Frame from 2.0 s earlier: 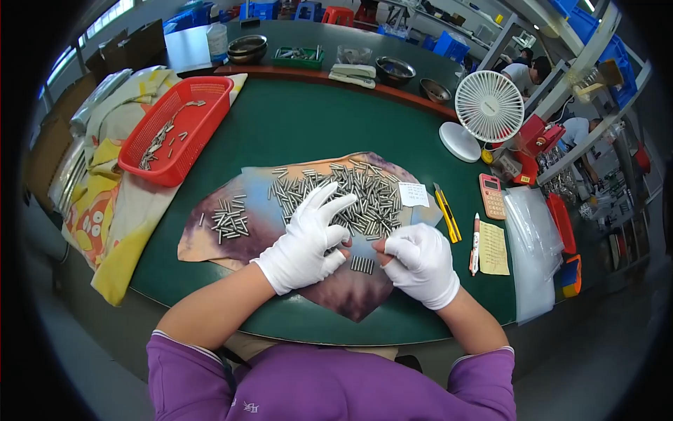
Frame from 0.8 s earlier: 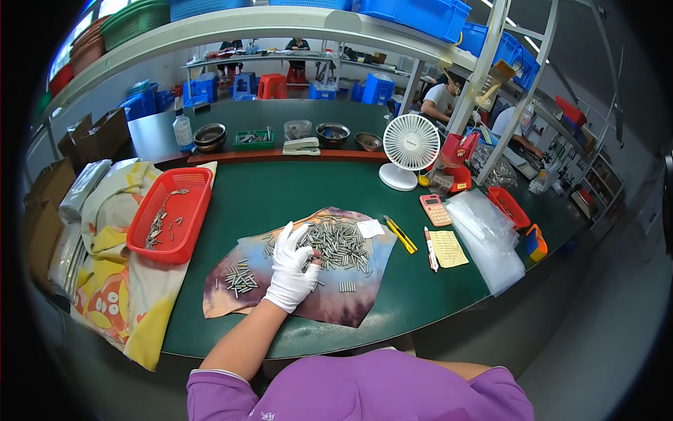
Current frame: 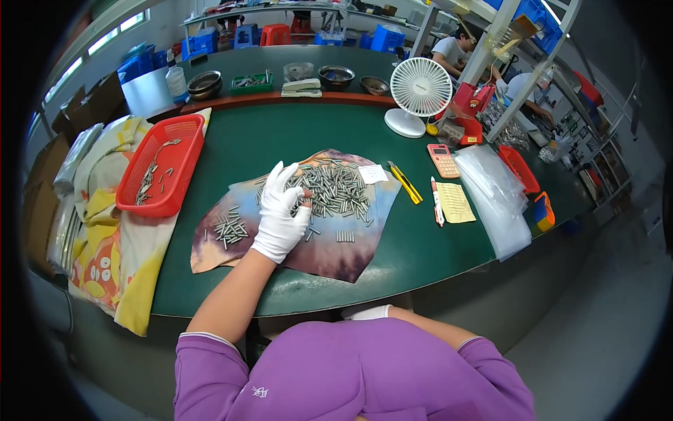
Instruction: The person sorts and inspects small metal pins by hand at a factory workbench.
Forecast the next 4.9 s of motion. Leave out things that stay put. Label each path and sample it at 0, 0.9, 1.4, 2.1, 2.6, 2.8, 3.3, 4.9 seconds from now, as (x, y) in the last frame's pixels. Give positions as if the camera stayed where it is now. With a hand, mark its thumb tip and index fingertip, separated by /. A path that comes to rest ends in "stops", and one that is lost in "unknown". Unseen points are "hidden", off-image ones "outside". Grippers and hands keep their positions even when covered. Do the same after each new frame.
left hand: (303, 204)/(306, 195) (303, 203)/(306, 195) (309, 213)/(311, 202) (321, 239)/(320, 229) (313, 232)/(313, 223) (313, 233)/(312, 224) (322, 222)/(326, 213) (339, 249)/(338, 239)
right hand: (336, 327)/(331, 332) (356, 315)/(357, 310) (363, 327)/(363, 323) (377, 225)/(374, 224) (359, 211)/(358, 208) (357, 213)/(357, 209) (356, 217)/(357, 215) (350, 244)/(350, 232)

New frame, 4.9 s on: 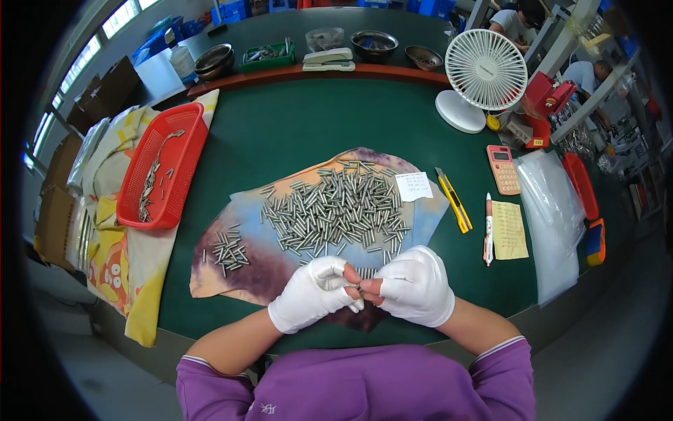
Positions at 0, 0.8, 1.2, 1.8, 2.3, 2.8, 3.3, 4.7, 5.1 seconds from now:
small bunch of metal pins: (360, 288) (370, 298) (369, 291) (368, 287) (370, 285) (370, 282) (371, 288) (368, 280) (368, 279)
left hand: (352, 293)/(354, 278) (363, 301)/(380, 291) (363, 297)/(379, 283) (362, 286)/(377, 276) (363, 286)/(378, 275) (360, 287)/(377, 273) (368, 292)/(383, 280) (362, 280)/(382, 272) (365, 280)/(380, 270)
right hand: (366, 290)/(365, 284) (378, 233)/(381, 223) (380, 230)/(386, 224) (379, 266)/(379, 256) (365, 224)/(371, 209) (369, 241)/(374, 234) (347, 246)/(345, 230) (365, 235)/(368, 231) (362, 240)/(356, 229)

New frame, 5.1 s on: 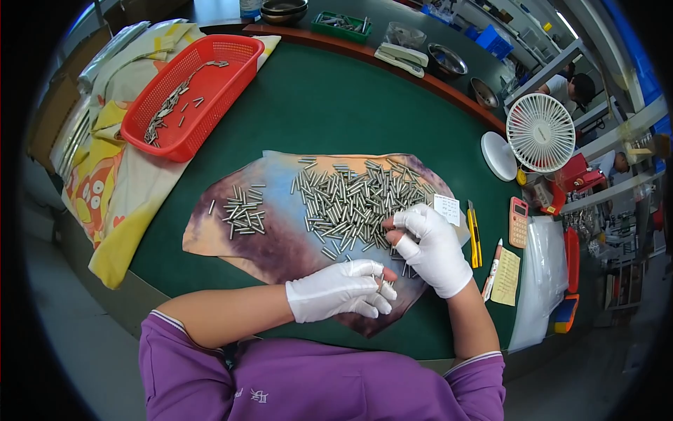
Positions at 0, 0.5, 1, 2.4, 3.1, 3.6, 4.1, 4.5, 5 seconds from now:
small bunch of metal pins: (380, 284) (381, 286) (380, 287) (378, 279) (377, 280) (379, 283) (378, 270) (372, 268) (371, 269)
left hand: (379, 285)/(392, 278) (378, 284)/(392, 281) (379, 286)/(391, 282) (380, 289)/(392, 281) (380, 290)/(392, 283) (379, 292)/(388, 284) (378, 277)/(392, 267) (373, 259)/(385, 262) (372, 258)/(385, 263)
right hand: (386, 244)/(384, 232) (392, 227)/(386, 208) (384, 219)/(383, 206) (377, 230)/(383, 222) (372, 231)/(380, 221) (371, 228)/(377, 218) (386, 259)/(390, 255) (379, 253)/(378, 246) (388, 257)/(393, 250)

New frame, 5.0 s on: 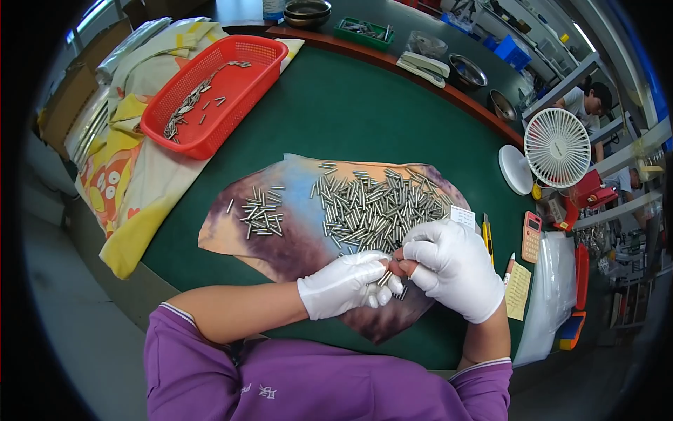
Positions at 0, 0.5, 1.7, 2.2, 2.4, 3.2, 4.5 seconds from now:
small bunch of metal pins: (385, 277) (379, 254) hidden hidden hidden hidden hidden
left hand: (386, 266)/(398, 272) (378, 255)/(386, 246) (233, 179)/(240, 157) (333, 268)/(338, 257) (334, 263)/(340, 253) (338, 260)/(339, 253) (360, 279)/(367, 264)
right hand: (402, 266)/(408, 260) (432, 240)/(438, 233) (423, 262)/(432, 254) (428, 272)/(428, 269) (436, 266)/(438, 261) (426, 284)/(430, 280) (405, 286)/(405, 281)

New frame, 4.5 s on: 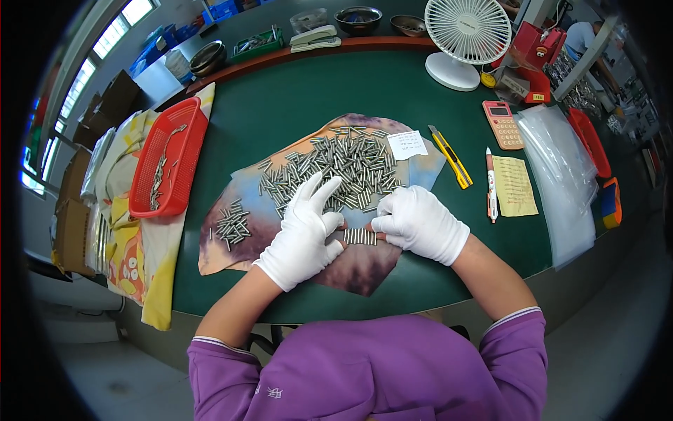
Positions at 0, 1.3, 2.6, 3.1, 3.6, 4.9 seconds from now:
row of aligned metal pins: (360, 237) (341, 236) (369, 236) (358, 235) (348, 237) (358, 236)
left hand: (338, 244)/(335, 227) (302, 231)/(297, 221) (343, 266)/(340, 237) (319, 237)/(312, 224) (316, 235)/(313, 222) (353, 246)/(351, 230)
right hand: (384, 232)/(378, 226) (367, 240)/(355, 233) (412, 230)/(400, 233) (396, 242)/(385, 239) (371, 263)/(345, 234) (371, 247)/(378, 228)

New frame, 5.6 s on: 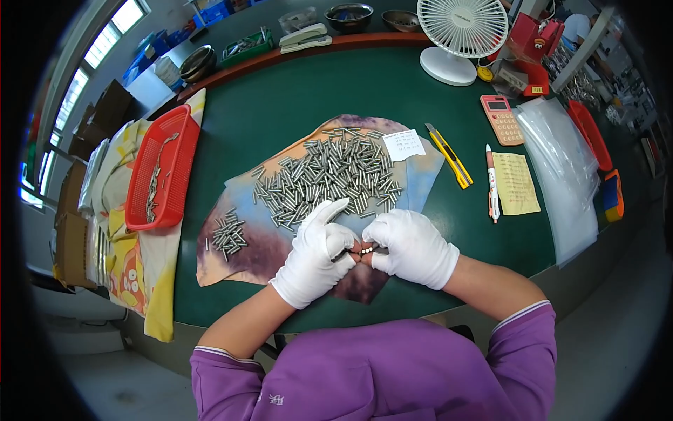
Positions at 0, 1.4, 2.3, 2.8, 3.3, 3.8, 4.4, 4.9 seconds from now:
row of aligned metal pins: (365, 249) (362, 253) (365, 248) (397, 204) (410, 198) (393, 219) (389, 220) (387, 217)
left hand: (349, 256)/(349, 247) (351, 258)/(358, 222) (351, 256)/(357, 210) (346, 245)/(347, 206) (352, 252)/(367, 215) (359, 245)/(385, 221) (361, 251)/(385, 220) (366, 251)/(394, 229)
right hand: (367, 259)/(372, 244) (364, 266)/(362, 250) (368, 257)/(368, 245) (392, 207)/(390, 200) (417, 182)/(406, 186) (392, 204)/(383, 205) (390, 207)/(381, 207) (389, 209)/(380, 207)

